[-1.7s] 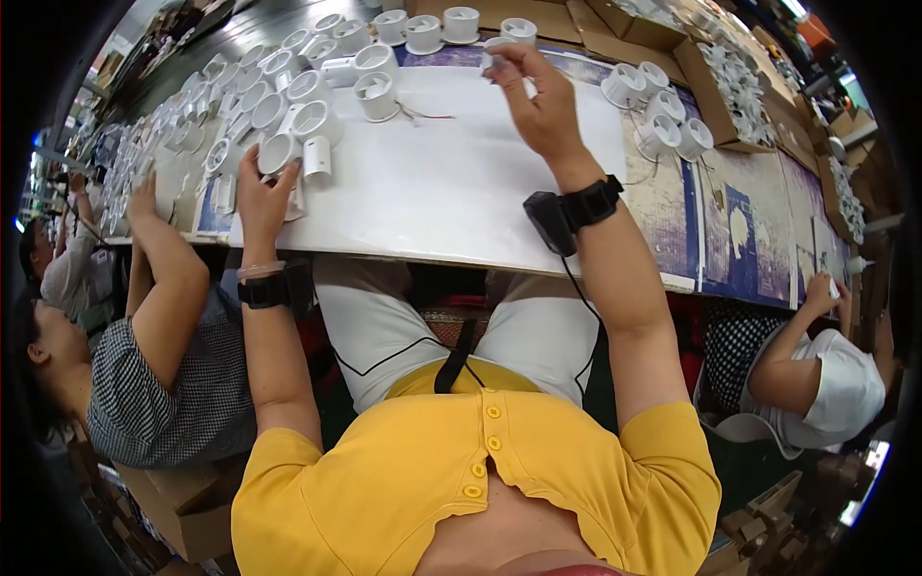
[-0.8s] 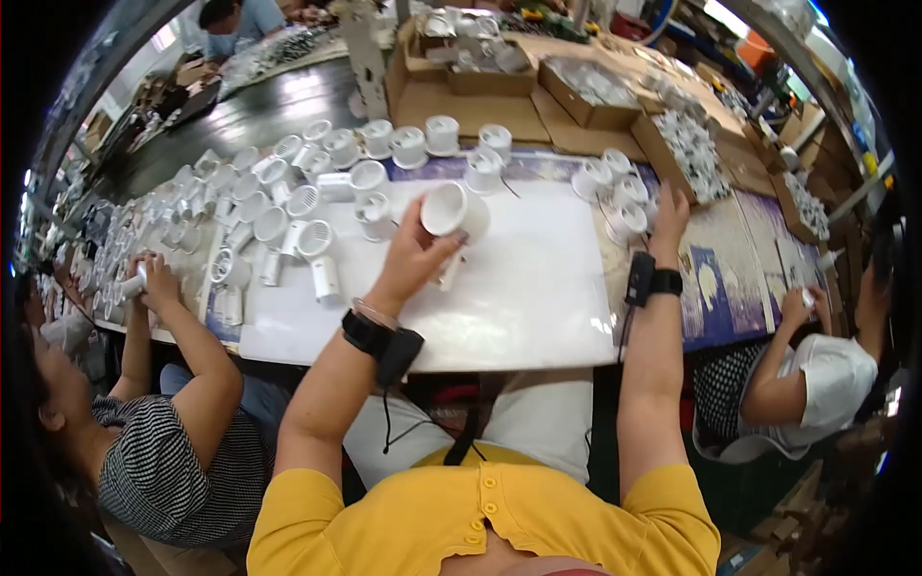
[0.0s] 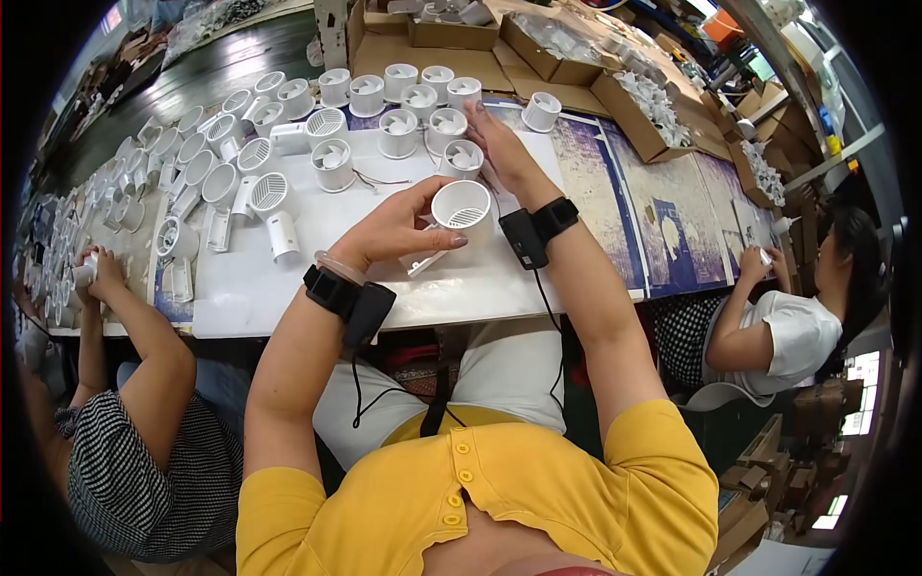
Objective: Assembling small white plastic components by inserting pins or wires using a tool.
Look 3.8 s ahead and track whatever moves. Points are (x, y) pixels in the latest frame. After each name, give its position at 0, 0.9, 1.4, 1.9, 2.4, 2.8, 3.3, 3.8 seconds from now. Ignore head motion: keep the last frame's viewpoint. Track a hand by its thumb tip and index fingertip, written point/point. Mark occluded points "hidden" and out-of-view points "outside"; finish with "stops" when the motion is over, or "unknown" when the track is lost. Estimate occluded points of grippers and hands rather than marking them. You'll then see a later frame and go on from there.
white fan housing with grille and handle: (455, 213) (447, 196) (415, 162) (399, 150) (372, 138) (378, 142) (382, 144) (372, 137)
white fan motor insert with wires: (461, 160) (443, 123) (531, 97) (522, 115) (507, 124) (515, 127) (511, 127) (497, 140)
bunch of white fan motor inserts: (441, 111) (389, 105) stops
left hand: (464, 242)/(469, 191) (462, 217)/(448, 175) (439, 186)/(412, 144) (419, 176)/(382, 122) (400, 165)/(368, 125) (401, 170)/(368, 125) (402, 172)/(381, 132) (396, 163)/(362, 124)
right hand: (482, 107)/(476, 101) (431, 146)/(448, 107) (543, 89)/(520, 80) (521, 113)/(493, 85) (512, 126)/(479, 95) (537, 98)/(477, 96) (529, 97)/(476, 97) (511, 122)/(469, 103)

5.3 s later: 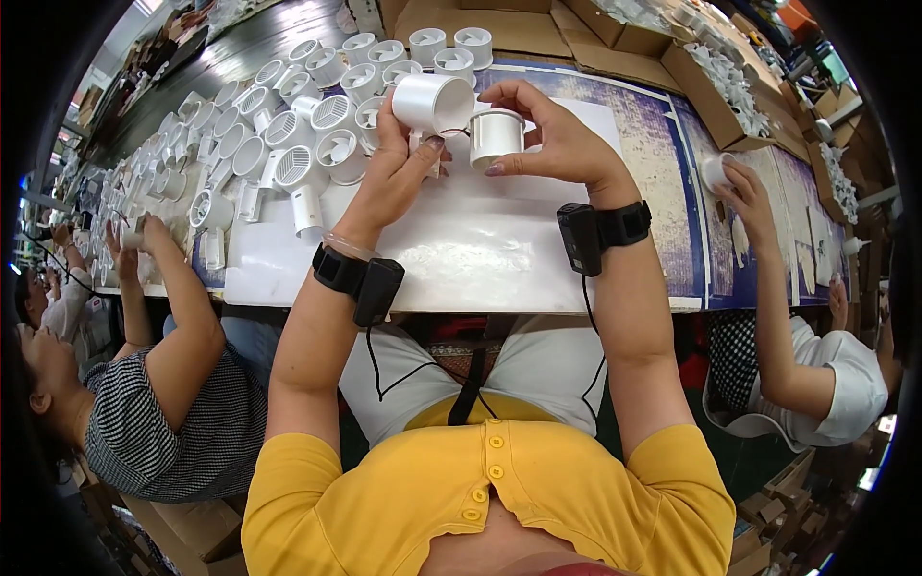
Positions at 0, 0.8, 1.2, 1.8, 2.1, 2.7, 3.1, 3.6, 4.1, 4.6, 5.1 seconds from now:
white fan housing with grille and handle: (431, 109) (438, 116) (437, 117) (444, 121) (440, 117) (444, 115) (449, 118) (453, 121) stops
white fan motor insert with wires: (496, 138) (509, 158) (506, 174) stops
left hand: (433, 143)/(406, 87) (435, 146)/(419, 106) (435, 147)/(422, 112) (443, 151)/(435, 119) (440, 147)/(435, 117) (442, 145)/(436, 116) (443, 148)/(440, 118) (444, 148)/(445, 119) stops
right hand: (491, 172)/(482, 101) (491, 179)/(481, 135) (478, 165)/(469, 142) (475, 147)/(464, 133) (472, 147)/(464, 130) (468, 138)/(466, 126) (464, 144)/(461, 132) (465, 147)/(460, 135) (478, 162)/(462, 146) (477, 154)/(467, 139) (474, 162)/(464, 147)

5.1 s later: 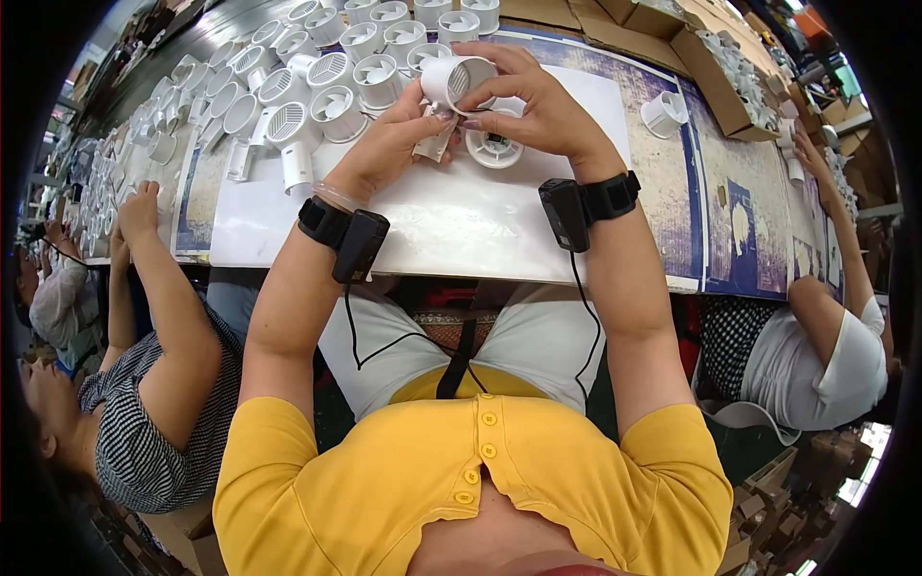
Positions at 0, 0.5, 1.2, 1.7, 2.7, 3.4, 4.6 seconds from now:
white fan housing with grille and handle: (455, 86) (450, 79) (455, 88) (458, 88) (489, 139) (485, 128) (486, 122)
white fan motor insert with wires: (494, 141) (496, 129) (499, 125) (497, 120) (522, 114) (494, 91) (493, 89)
left hand: (448, 112)/(454, 79) (442, 107)/(436, 68) (446, 112)/(455, 83) (450, 111)/(450, 78) (480, 145)/(486, 118) (465, 130)/(463, 110) (465, 128)/(457, 116)
right hand: (475, 122)/(465, 106) (500, 148)/(504, 97) (484, 119)/(473, 98) (500, 132)/(499, 90) (511, 80)/(493, 83) (480, 105)/(473, 65) (480, 100)/(478, 61)

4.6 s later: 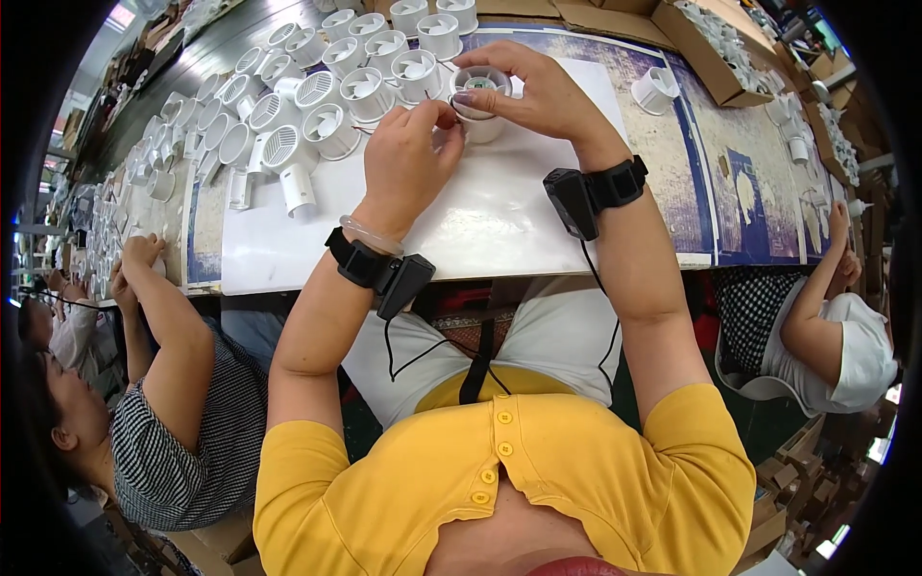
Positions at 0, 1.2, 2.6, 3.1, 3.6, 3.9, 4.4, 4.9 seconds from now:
white fan housing with grille and handle: (478, 122) (478, 123) (478, 130) (480, 128) (465, 131) (464, 141) (481, 126) (492, 119)
white fan motor insert with wires: (480, 89) (481, 93) (479, 100) (480, 101) (472, 90) (474, 99) (492, 88) (498, 84)
left hand: (458, 131)/(449, 120) (458, 140)/(459, 131) (468, 161)/(469, 154) (472, 156)/(471, 149) (425, 93)/(433, 72) (430, 89)/(475, 91) (443, 100)/(448, 85) (476, 145)/(484, 129)
right hand: (469, 101)/(462, 63) (473, 107)/(458, 67) (481, 115)/(450, 84) (489, 115)/(458, 83) (494, 92)/(460, 65) (494, 98)/(454, 72) (497, 104)/(467, 70) (493, 99)/(470, 67)

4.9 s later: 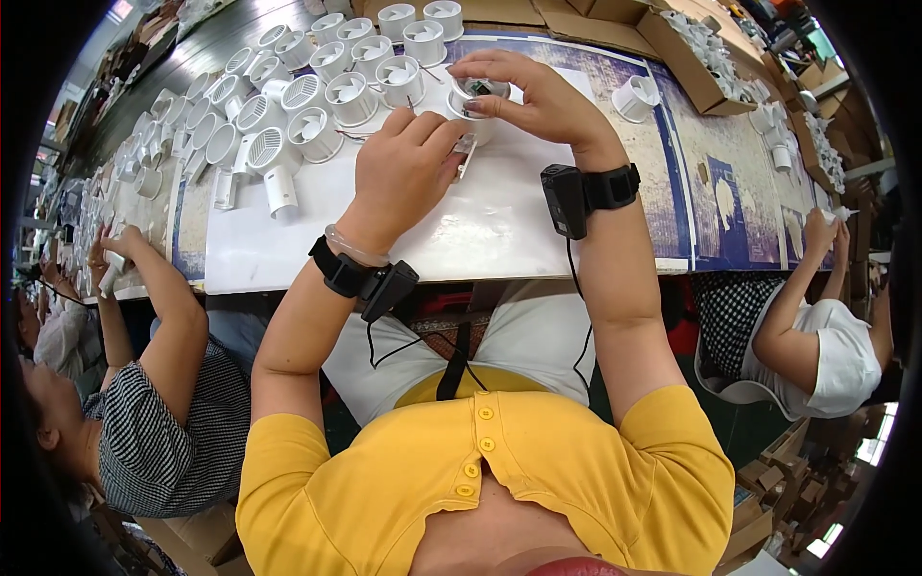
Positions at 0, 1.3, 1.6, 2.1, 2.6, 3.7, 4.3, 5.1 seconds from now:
white fan housing with grille and handle: (471, 125) (467, 129) (465, 131) (455, 138) (457, 128) (460, 124) (442, 106) (452, 116)
white fan motor insert with wires: (478, 91) (469, 91) (464, 97) (460, 94) (456, 91) (454, 91) (438, 73) (443, 77)
left hand: (455, 151)/(463, 135) (418, 85)/(422, 69) (422, 76)/(459, 75) (423, 83)/(458, 84) (428, 85)/(441, 66) (422, 80)/(453, 77) (395, 65)/(440, 58) (417, 72)/(433, 67)
right hand: (473, 105)/(452, 74) (481, 95)/(447, 70) (454, 83)/(421, 76) (442, 85)/(420, 89) (477, 56)/(449, 44) outside (539, 88)/(510, 89) (486, 64)/(459, 75)

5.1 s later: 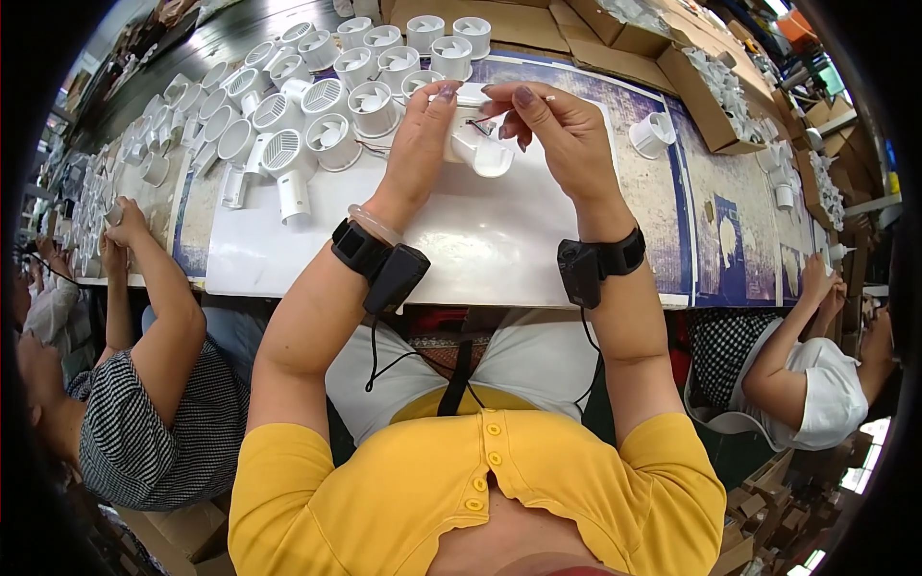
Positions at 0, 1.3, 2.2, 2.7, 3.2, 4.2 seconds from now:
white fan housing with grille and handle: (474, 138) (467, 142) (470, 145) (471, 146) (481, 146) (485, 157)
white fan motor insert with wires: (470, 98) (459, 111) (466, 116) (465, 114) (477, 114) (489, 125)
left hand: (445, 90)/(459, 86) (463, 107)/(447, 90) (458, 103)/(454, 95) (469, 111)/(456, 93) (475, 121)/(469, 94) (495, 186)/(495, 114)
right hand: (519, 93)/(489, 100) (494, 141)/(499, 138) (507, 119)/(512, 122) (495, 140)/(501, 135) (506, 122)/(505, 127) (505, 112)/(511, 112)

